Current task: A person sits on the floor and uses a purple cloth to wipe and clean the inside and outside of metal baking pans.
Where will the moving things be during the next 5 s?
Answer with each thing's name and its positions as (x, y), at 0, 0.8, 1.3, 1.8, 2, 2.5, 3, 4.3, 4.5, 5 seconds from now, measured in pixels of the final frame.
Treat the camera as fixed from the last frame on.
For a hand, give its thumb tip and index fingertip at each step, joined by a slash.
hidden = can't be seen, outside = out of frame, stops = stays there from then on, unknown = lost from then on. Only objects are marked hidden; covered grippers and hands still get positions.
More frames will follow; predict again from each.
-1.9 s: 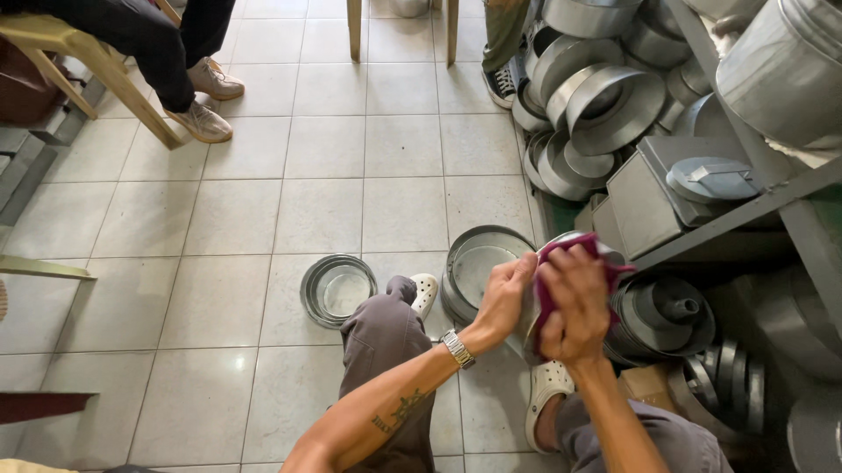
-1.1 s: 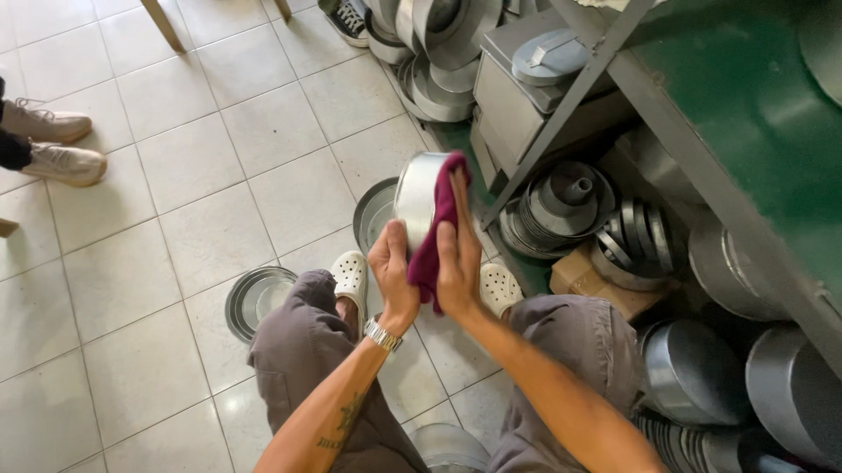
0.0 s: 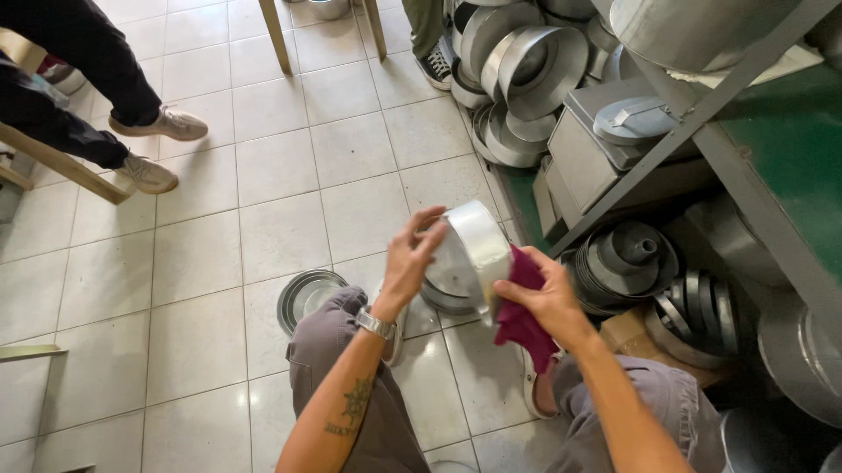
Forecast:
round metal baking pan: (470, 258) (505, 269) (507, 279) (488, 263) (499, 266) (507, 262) (492, 263) (506, 265) (514, 271) (486, 256)
purple cloth: (525, 313) (497, 288) (482, 270) (503, 306) (534, 252) (486, 274) (526, 281) (499, 309) (493, 348) (476, 320)
left hand: (449, 227)/(446, 214) (484, 246)/(476, 218) (477, 245)/(479, 221) (475, 247)/(470, 218) (475, 245)/(474, 218) (473, 236)/(474, 213) (465, 231)/(466, 211) (501, 264)/(489, 232) (515, 279)/(499, 240) (457, 229)/(451, 209)
right hand: (487, 300)/(496, 271) (500, 280)/(506, 261) (496, 280)/(477, 250) (514, 304)/(496, 282) (549, 263)/(538, 245) (495, 289)/(492, 267) (545, 288)/(544, 267) (510, 328)/(515, 315) (495, 354)/(489, 350) (501, 346)/(477, 316)

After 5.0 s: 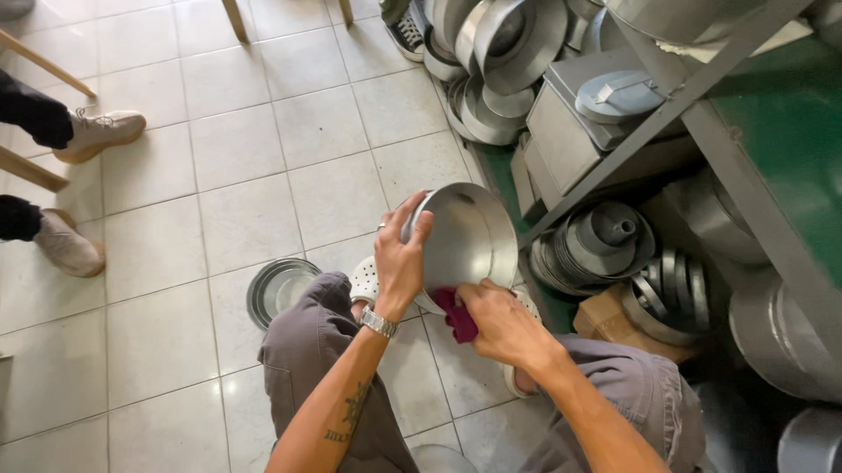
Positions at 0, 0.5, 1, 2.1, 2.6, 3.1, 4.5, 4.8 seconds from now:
round metal baking pan: (463, 247) (457, 232) (472, 233) (481, 241) (477, 250) (475, 235) (494, 275) (494, 285)
purple cloth: (455, 313) (472, 288) (443, 302) (468, 238) (497, 216) (462, 314) (536, 250) (534, 257)
left hand: (432, 220)/(425, 197) (417, 227)/(405, 195) (430, 229)/(419, 198) (423, 213)/(423, 196) (456, 233)/(446, 203) (433, 216)/(426, 196) (473, 261)/(469, 282) (472, 301)/(503, 266)
right hand: (481, 339)/(456, 308) (475, 319)/(469, 306) (436, 331)/(429, 319) (507, 292)/(490, 227) (473, 260)/(477, 225) (445, 319)/(446, 294) (551, 243)/(526, 225) (554, 237)/(541, 233)

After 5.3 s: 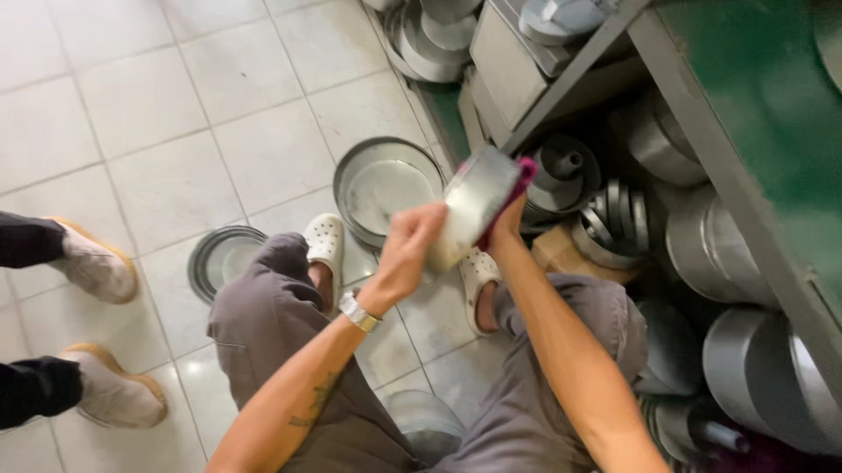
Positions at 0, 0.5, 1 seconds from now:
round metal baking pan: (474, 206) (448, 223) (472, 197)
purple cloth: (513, 192) (443, 209) hidden
left hand: (436, 218)/(450, 241) (415, 197)/(439, 216) (444, 232)/(463, 218)
right hand: (505, 180)/(489, 172) (432, 240)/(422, 204) (493, 164)/(489, 152)

